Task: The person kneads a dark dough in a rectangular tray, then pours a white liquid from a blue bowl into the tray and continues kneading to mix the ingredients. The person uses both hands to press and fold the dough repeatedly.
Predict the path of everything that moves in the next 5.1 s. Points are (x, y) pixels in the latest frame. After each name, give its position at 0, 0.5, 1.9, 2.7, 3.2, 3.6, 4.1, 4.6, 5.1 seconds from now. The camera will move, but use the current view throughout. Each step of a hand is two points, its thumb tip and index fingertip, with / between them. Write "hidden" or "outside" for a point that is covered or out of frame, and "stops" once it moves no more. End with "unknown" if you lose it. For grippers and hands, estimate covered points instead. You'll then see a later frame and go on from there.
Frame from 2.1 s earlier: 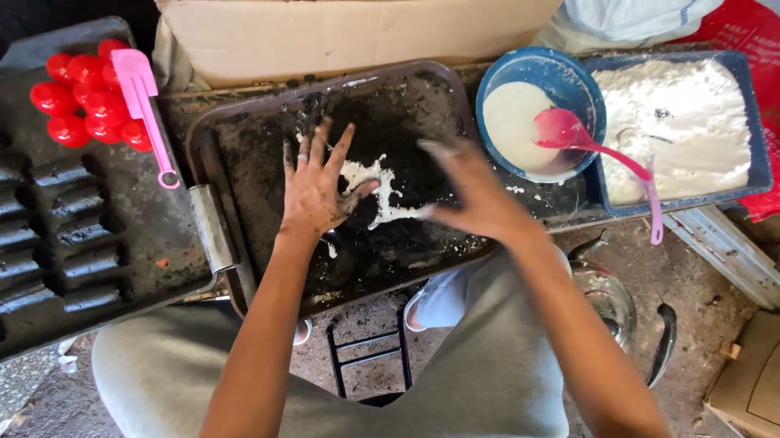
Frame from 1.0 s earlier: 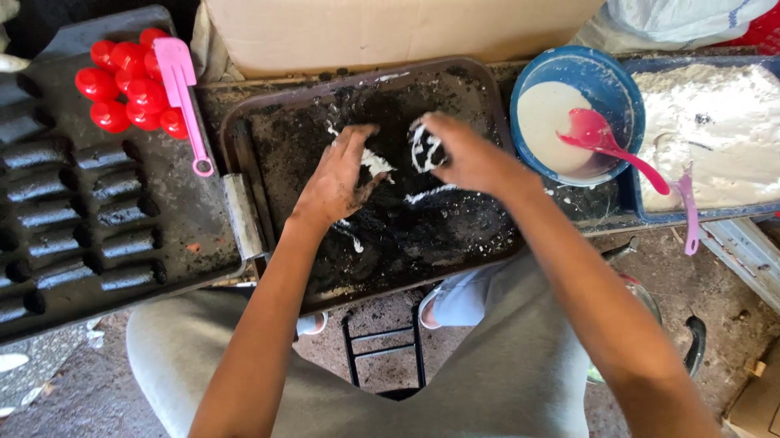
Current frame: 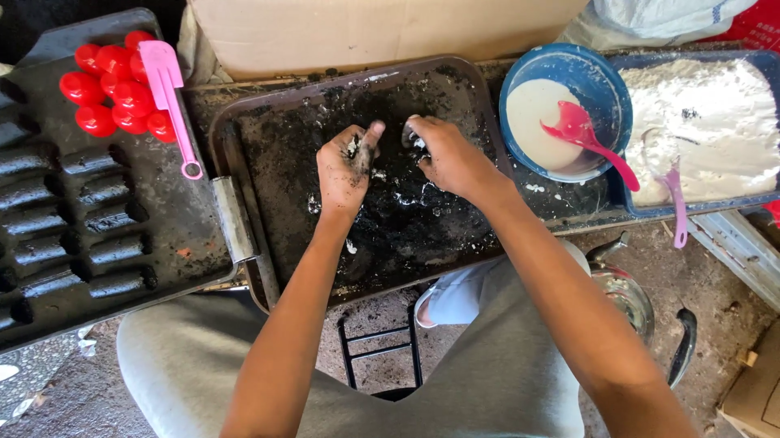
black charcoal dough: (388, 164) (381, 164) (368, 170) (391, 176) (389, 177) (385, 184) (388, 185) (388, 183) (374, 177)
left hand: (379, 125)/(378, 151) (339, 111)/(356, 132) (336, 155)/(319, 155) (403, 199)/(351, 132) (401, 199)/(368, 137) (398, 198)/(369, 139) (399, 197)/(370, 139) (399, 197)/(371, 140) (368, 196)/(362, 155)
right hand: (423, 160)/(408, 125) (411, 170)/(397, 133) (417, 163)/(412, 170) (435, 154)/(433, 163) (417, 152)/(418, 154) (404, 164)/(402, 179) (414, 158)/(400, 167) (408, 163)/(409, 157) (381, 158)/(381, 147)

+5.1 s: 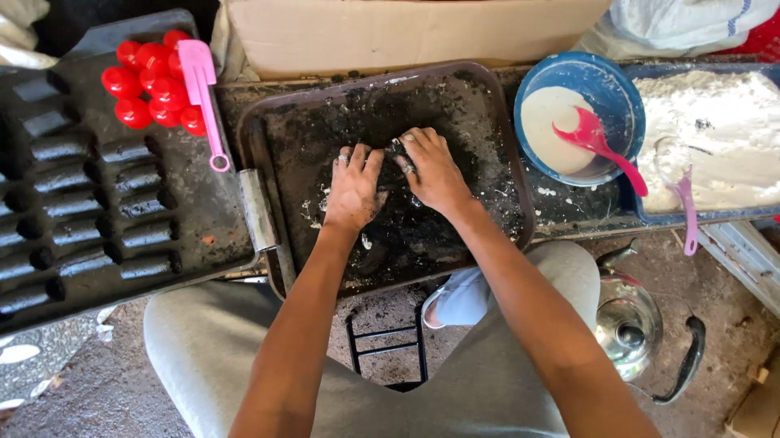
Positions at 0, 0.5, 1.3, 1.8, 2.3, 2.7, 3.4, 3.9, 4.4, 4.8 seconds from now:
left hand: (383, 196)/(379, 156) (386, 194)/(382, 158) (363, 198)/(358, 149) (364, 192)/(357, 169) (376, 209)/(379, 138) (373, 160)/(386, 132) (359, 189)/(320, 164) (383, 167)/(349, 138) (370, 187)/(340, 152) (372, 181)/(364, 149)
right hand: (399, 158)/(399, 148) (404, 149)/(412, 159) (410, 194)/(396, 145) (392, 163)/(390, 145) (422, 234)/(411, 142) (380, 224)/(376, 166) (383, 213)/(379, 167) (387, 198)/(383, 161) (420, 208)/(409, 141) (409, 197)/(408, 160)

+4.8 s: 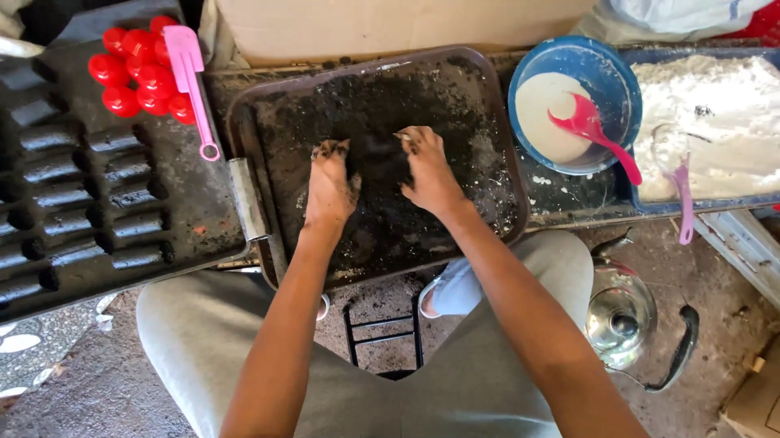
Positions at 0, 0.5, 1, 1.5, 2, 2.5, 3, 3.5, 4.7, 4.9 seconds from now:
black charcoal dough: (379, 168) (369, 163) (375, 172) (389, 166) (385, 165) (383, 174) (389, 171) (375, 167) (384, 151) (374, 142)
left hand: (363, 170)/(355, 137) (352, 171)/(344, 139) (336, 175)/(335, 170) (373, 191)/(382, 106) (362, 185)/(369, 131) (381, 165)/(369, 150) (369, 242)/(380, 143) (365, 165)/(346, 123) (358, 179)/(350, 89) (341, 167)/(366, 96)
right hand: (401, 186)/(400, 148) (380, 178)/(390, 161) (412, 170)/(403, 125) (409, 223)/(416, 134) (406, 189)/(409, 164) (406, 186)/(396, 148) (408, 219)/(404, 124) (398, 194)/(392, 147) (404, 195)/(416, 104) (387, 182)/(388, 100)

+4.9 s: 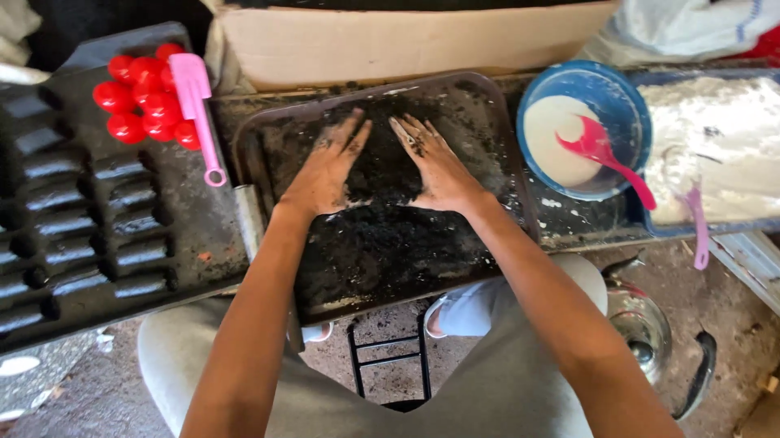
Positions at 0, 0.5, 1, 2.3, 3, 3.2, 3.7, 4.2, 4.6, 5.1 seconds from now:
black charcoal dough: (379, 168) (381, 179) (388, 189) (384, 187) (387, 182) (384, 176) (374, 182) (377, 185) (381, 183) (397, 204)
left hand: (345, 192)/(370, 122) (353, 186)/(364, 156) (357, 207)/(366, 169) (358, 204)/(366, 169) (350, 210)/(356, 141) (368, 181)/(328, 122) (373, 179)/(367, 140) (365, 198)/(364, 157) (369, 184)/(368, 172) (358, 261)/(349, 161)
right hand: (393, 208)/(393, 127) (404, 201)/(395, 167) (418, 210)/(397, 164) (386, 197)/(387, 151) (431, 202)/(412, 147) (433, 164)/(433, 109) (384, 171)/(375, 150) (394, 181)/(392, 153) (390, 159)/(400, 175) (432, 239)/(435, 158)

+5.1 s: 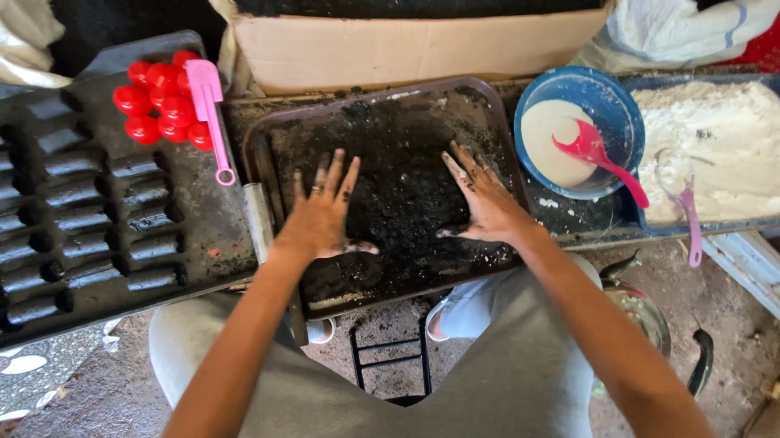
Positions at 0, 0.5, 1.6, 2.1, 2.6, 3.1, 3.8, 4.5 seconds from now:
black charcoal dough: (402, 201) (391, 184) (397, 192) (389, 188) (386, 186) (394, 185) (383, 180) (385, 182)
left hand: (364, 255)/(358, 160) (352, 204)/(362, 157) (356, 227)/(369, 149) (365, 216)/(377, 157) (363, 211)/(370, 165) (364, 216)/(372, 174) (386, 192)/(376, 136) (380, 198)/(372, 143)
right hand: (436, 234)/(440, 158) (404, 210)/(399, 145) (453, 218)/(431, 160) (405, 216)/(397, 156) (395, 206)/(399, 164) (426, 189)/(411, 162) (388, 161)/(389, 132) (396, 167)/(392, 154)

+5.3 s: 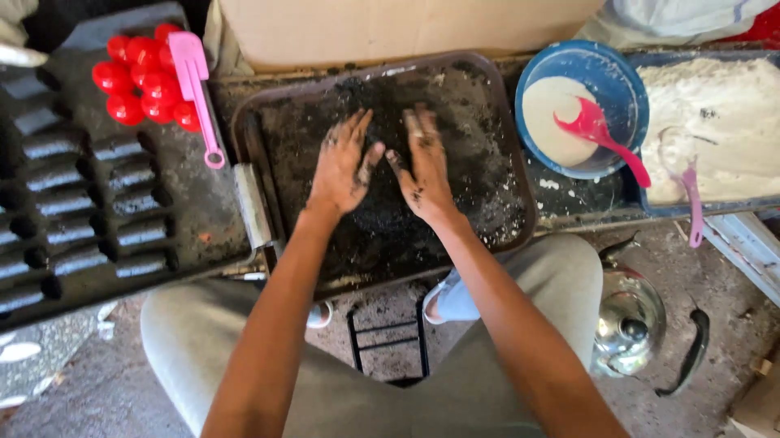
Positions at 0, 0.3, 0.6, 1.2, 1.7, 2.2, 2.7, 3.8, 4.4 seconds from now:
black charcoal dough: (384, 173) (382, 187) (382, 168) (388, 171) (379, 163) (371, 153) stops
left hand: (386, 149)/(373, 111) (379, 123)/(380, 96) (378, 123)/(384, 100) (339, 170)/(311, 145) (369, 148)/(353, 116) (378, 136)/(379, 105) (359, 134)/(360, 107) (353, 132)/(354, 110) (356, 126)/(354, 104)
right hand: (392, 155)/(406, 110) (358, 252)/(424, 179) (353, 212)/(413, 148) (457, 167)/(483, 139) (389, 143)/(394, 108) (373, 158)/(371, 113) (367, 134)/(370, 99) (376, 162)/(381, 157) (389, 162)/(401, 171)

